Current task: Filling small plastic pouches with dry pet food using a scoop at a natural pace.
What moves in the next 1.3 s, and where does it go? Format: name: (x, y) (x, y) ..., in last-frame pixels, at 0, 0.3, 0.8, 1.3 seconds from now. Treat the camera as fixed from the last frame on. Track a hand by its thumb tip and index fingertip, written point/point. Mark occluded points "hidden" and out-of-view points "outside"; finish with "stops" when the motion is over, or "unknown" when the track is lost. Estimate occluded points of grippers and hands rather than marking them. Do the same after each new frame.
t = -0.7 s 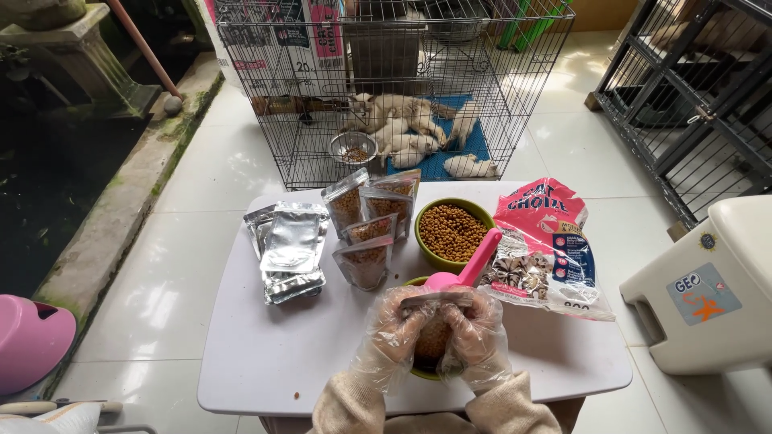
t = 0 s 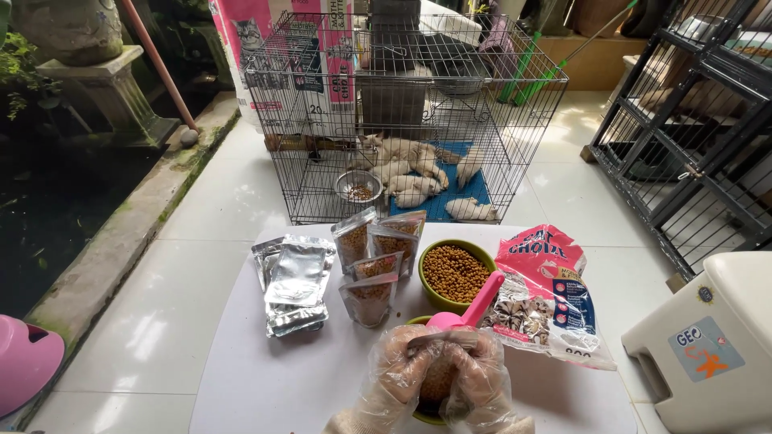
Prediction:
left hand: (437, 347)/(446, 333) (422, 347)/(438, 334) (419, 339)/(428, 325) (428, 344)/(433, 326)
right hand: (450, 346)/(443, 339) (450, 348)/(444, 337) (456, 332)/(447, 330) (461, 330)/(453, 331)

